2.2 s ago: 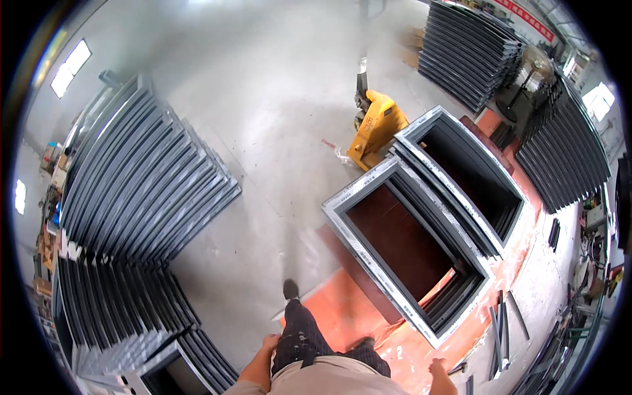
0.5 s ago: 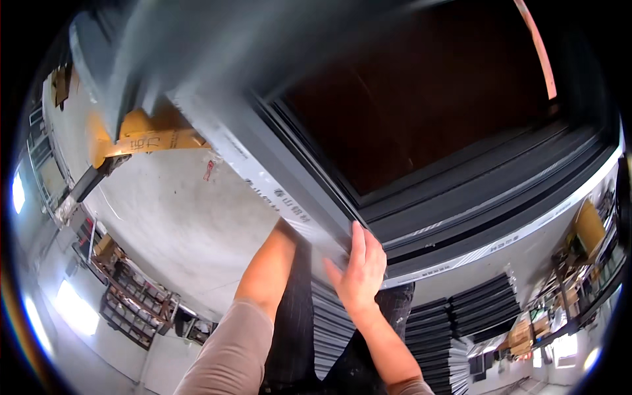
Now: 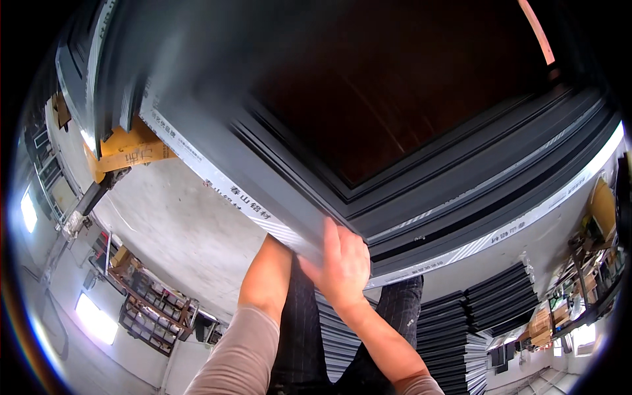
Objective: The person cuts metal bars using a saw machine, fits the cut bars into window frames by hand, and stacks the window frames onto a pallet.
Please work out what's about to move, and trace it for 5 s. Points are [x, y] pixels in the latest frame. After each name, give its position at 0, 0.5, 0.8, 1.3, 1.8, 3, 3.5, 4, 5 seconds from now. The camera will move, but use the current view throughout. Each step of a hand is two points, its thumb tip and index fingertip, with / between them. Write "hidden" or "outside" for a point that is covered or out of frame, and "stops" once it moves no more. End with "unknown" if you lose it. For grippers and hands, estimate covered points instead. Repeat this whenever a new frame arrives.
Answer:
dark gray window frame with white printed film: [390, 99] [378, 101] [378, 80] [399, 51] [427, 46] [470, 65] [425, 44] [397, 28] [330, 34]
thin dark gray metal bar: hidden [284, 40] [284, 40] [284, 40] outside outside outside outside outside
left hand: [286, 179]/[296, 176] [301, 188]/[309, 187] [269, 212]/[277, 212] [231, 218]/[260, 198] [223, 250]/[233, 231] [161, 283]/[192, 264] [175, 268]/[187, 278] [183, 274]/[194, 286] [200, 276]/[213, 264]
right hand: [308, 259]/[331, 219] [323, 266]/[343, 227] [325, 266]/[344, 230] [323, 269]/[344, 229] [331, 8]/[363, 16] outside outside outside outside

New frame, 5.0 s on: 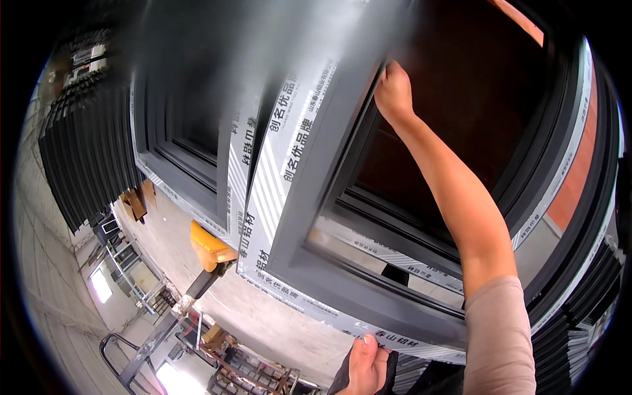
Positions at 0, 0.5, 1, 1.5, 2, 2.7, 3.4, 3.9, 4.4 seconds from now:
dark gray window frame with white printed film: [439, 143] [442, 135] [456, 131] [469, 122] [483, 127] [476, 81] stops
left hand: [363, 335]/[370, 324] [364, 333]/[379, 312] [367, 330]/[383, 315] [368, 256]/[378, 247] [360, 255]/[369, 247] [481, 346]/[475, 340] [428, 352]/[432, 352] unknown
right hand: [375, 58]/[380, 73] [373, 73]/[373, 72] [366, 73]/[379, 70] [505, 210]/[508, 197] [531, 214]/[559, 211] [560, 303]/[557, 308] [570, 292]/[568, 287] [603, 266]/[601, 264] unknown

